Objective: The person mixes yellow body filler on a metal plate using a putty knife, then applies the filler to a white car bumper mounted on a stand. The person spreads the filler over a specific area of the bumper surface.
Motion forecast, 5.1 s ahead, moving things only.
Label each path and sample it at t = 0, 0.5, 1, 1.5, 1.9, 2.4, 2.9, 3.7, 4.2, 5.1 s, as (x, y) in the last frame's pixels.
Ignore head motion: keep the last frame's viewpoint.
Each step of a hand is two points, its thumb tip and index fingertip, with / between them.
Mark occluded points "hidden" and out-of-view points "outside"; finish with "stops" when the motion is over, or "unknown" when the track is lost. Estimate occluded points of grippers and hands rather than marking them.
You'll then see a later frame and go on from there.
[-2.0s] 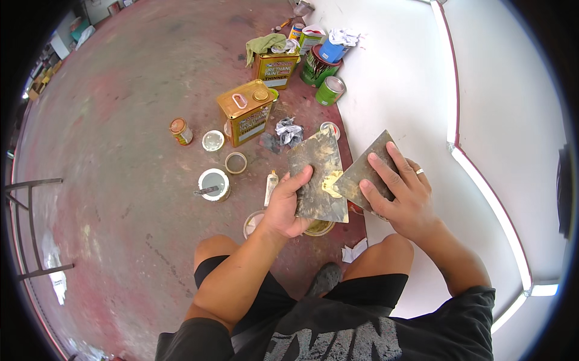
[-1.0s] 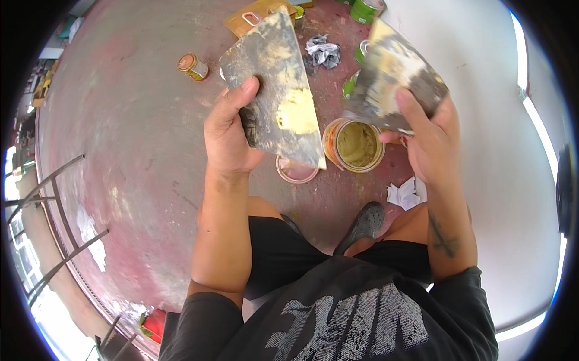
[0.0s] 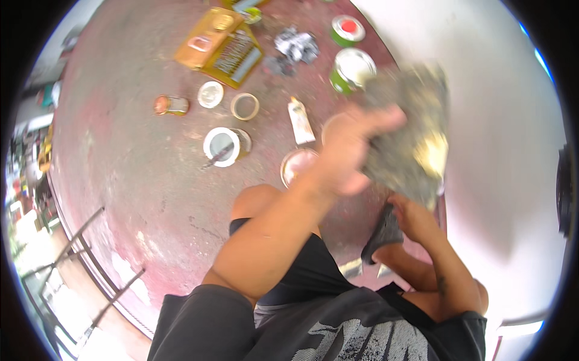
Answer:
rectangular metal mixing plate with yellow filler: (407, 135) (380, 124) (148, 166) (319, 126) (371, 153) (355, 118) (271, 94) (347, 151) (349, 155) (354, 157)
flat metal putty knife blade: (325, 84) (308, 67) (149, 129) hidden hidden hidden hidden hidden hidden hidden
white hardener tube with orange nozzle: (300, 122) (300, 122) (282, 110) (405, 130) (431, 167) (469, 134) (413, 101) (399, 169) (402, 177) (406, 185)
left hand: (397, 112)/(412, 109) (352, 106)/(372, 94) (127, 181)/(131, 156) (297, 108)/(313, 104) (361, 132)/(379, 129) (338, 96)/(359, 87) (246, 87)/(269, 75) (337, 134)/(347, 130) (340, 140)/(352, 135) (347, 145)/(359, 138)
right hand: (399, 212)/(394, 200) (327, 167)/(322, 146) (278, 117)/(286, 98) (408, 145)/(394, 117) (442, 171)/(427, 155) (476, 124)/(471, 95) (431, 69)/(412, 48) (400, 180)/(392, 163) (402, 189)/(395, 173) (399, 196)/(395, 183)

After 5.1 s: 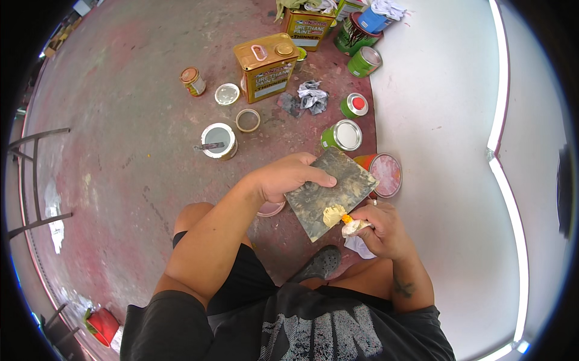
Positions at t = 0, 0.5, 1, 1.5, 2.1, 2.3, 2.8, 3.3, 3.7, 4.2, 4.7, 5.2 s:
rectangular metal mixing plate with yellow filler: (331, 192) (331, 194) (330, 200) (303, 154) (302, 342) outside hidden hidden hidden hidden hidden hidden
flat metal putty knife blade: hidden hidden hidden (331, 170) (355, 345) outside hidden hidden hidden hidden hidden hidden
white hardener tube with orange nozzle: (356, 227) (357, 227) (354, 224) (387, 184) (397, 187) (397, 187) (397, 187) (397, 187) (397, 187) hidden hidden hidden
left hand: (333, 181)/(338, 182) (333, 183)/(339, 183) (336, 191)/(338, 190) (297, 140)/(311, 139) (291, 336)/(320, 318) outside unknown
right hand: (351, 229)/(351, 219) (353, 229)/(354, 221) (351, 231)/(351, 219) (398, 173)/(404, 163) outside/(339, 347) outside unknown

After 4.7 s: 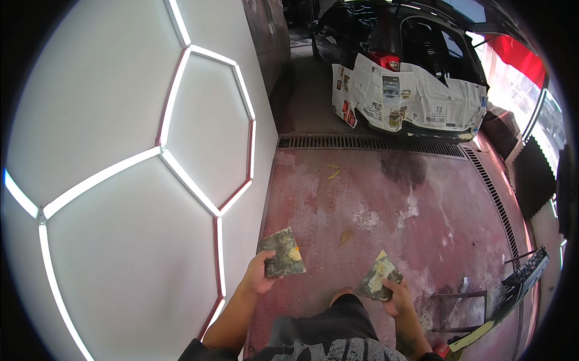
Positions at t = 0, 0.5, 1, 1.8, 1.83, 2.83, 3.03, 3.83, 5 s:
rectangular metal mixing plate with yellow filler: (283, 253) (245, 130) (273, 86) (283, 60) (283, 61) (299, 32) (300, 31) (292, 34) (280, 25)
flat metal putty knife blade: (380, 277) (359, 150) (321, 105) (312, 59) (311, 59) (309, 30) (307, 31) (302, 31) (286, 23)
left hand: (271, 251)/(280, 247) (242, 134)/(244, 130) (271, 85)/(273, 85) (282, 59)/(282, 60) (282, 59)/(283, 60) (297, 31)/(298, 32) (299, 30)/(300, 31) (290, 33)/(292, 34) (280, 24)/(281, 25)
right hand: (384, 280)/(385, 268) (361, 151)/(358, 147) (322, 104)/(320, 104) (313, 58)/(311, 60) (312, 57)/(310, 59) (310, 29)/(311, 28) (307, 30)/(308, 29) (303, 30)/(303, 30) (287, 24)/(285, 24)

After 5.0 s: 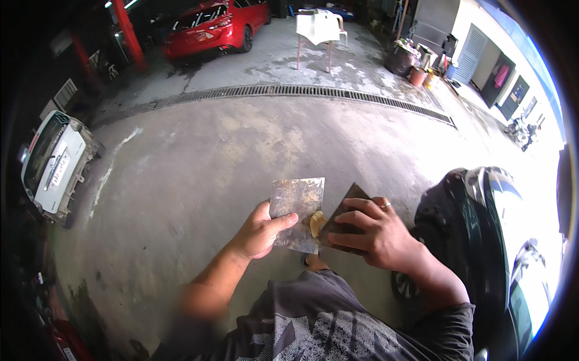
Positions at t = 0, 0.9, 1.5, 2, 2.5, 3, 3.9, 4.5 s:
rectangular metal mixing plate with yellow filler: (297, 214) (291, 80) (299, 52) (308, 44) (304, 33) (303, 32) (294, 48) (295, 49)
flat metal putty knife blade: (348, 219) (329, 78) (321, 54) (323, 47) (325, 30) (313, 30) (324, 30) (318, 19)
left hand: (296, 215)/(306, 201) (289, 79)/(295, 77) (296, 50)/(300, 50) (307, 42)/(310, 43) (304, 32)/(307, 32) (301, 30)/(305, 32) (292, 47)/(294, 48) (293, 47)/(295, 48)
right hand: (350, 245)/(335, 234) (332, 88)/(320, 82) (325, 60)/(315, 57) (324, 53)/(317, 45) (328, 35)/(319, 32) (312, 36)/(309, 28) (325, 33)/(323, 28) (314, 21)/(311, 19)

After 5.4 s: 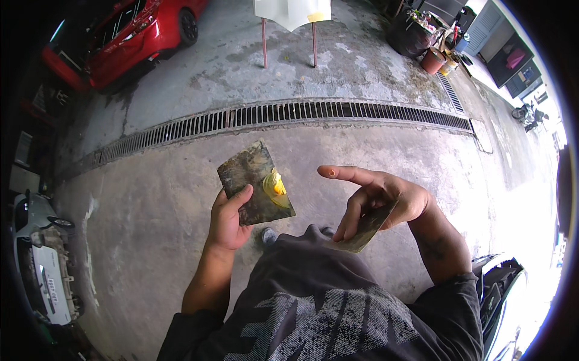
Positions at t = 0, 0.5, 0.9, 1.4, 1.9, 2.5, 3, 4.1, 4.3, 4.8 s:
rectangular metal mixing plate with yellow filler: (255, 184) (266, 176) (278, 179) (347, 180) (318, 162) (303, 166) (289, 164) (294, 170) (296, 165) (288, 145)
flat metal putty knife blade: (364, 229) (404, 219) (393, 221) (377, 213) (415, 184) (397, 180) (368, 176) (352, 171) (372, 149) (356, 189)
left hand: (247, 187)/(253, 171) (253, 182)/(260, 165) (264, 178)/(282, 166) (338, 164)/(378, 167) (312, 160)/(325, 153) (302, 167)/(305, 161) (286, 159)/(293, 148) (289, 164)/(304, 158) (297, 164)/(305, 160) (283, 148)/(295, 144)
right hand: (376, 236)/(323, 169) (399, 209)/(396, 186) (392, 225)/(397, 175) (390, 217)/(384, 165) (415, 192)/(417, 178) (405, 194)/(410, 152) (373, 197)/(351, 187) (349, 188)/(338, 179) (368, 167)/(358, 154) (360, 203)/(342, 198)

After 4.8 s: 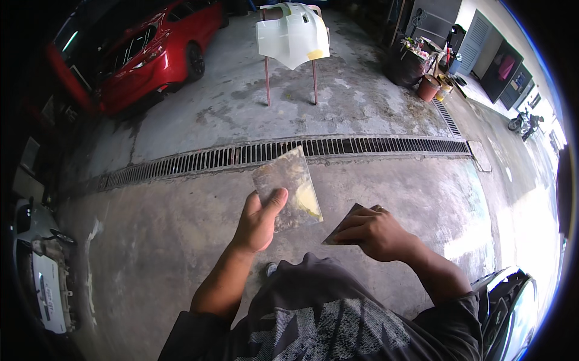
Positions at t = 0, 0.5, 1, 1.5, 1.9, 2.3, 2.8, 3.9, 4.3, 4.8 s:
rectangular metal mixing plate with yellow filler: (288, 190) (298, 206) (292, 204) (283, 204) (291, 204) (276, 204) (292, 218) (281, 204) (275, 198) (266, 188)
flat metal putty knife blade: (349, 226) (348, 210) (338, 199) (318, 226) (331, 190) (328, 218) (334, 219) (319, 213) (365, 189) (339, 205)
left hand: (284, 192)/(294, 189) (295, 206)/(305, 196) (291, 206)/(297, 193) (282, 205)/(293, 194) (292, 211)/(302, 197) (273, 206)/(281, 201) (282, 215)/(297, 207) (270, 203)/(283, 188) (278, 204)/(286, 189) (269, 193)/(278, 176)
right hand: (353, 239)/(337, 234) (343, 227)/(335, 217) (351, 234)/(327, 229) (318, 245)/(310, 235) (335, 217)/(322, 206) (333, 241)/(317, 235) (328, 236)/(321, 225) (322, 241)/(313, 223) (359, 210)/(350, 200) (349, 232)/(324, 227)

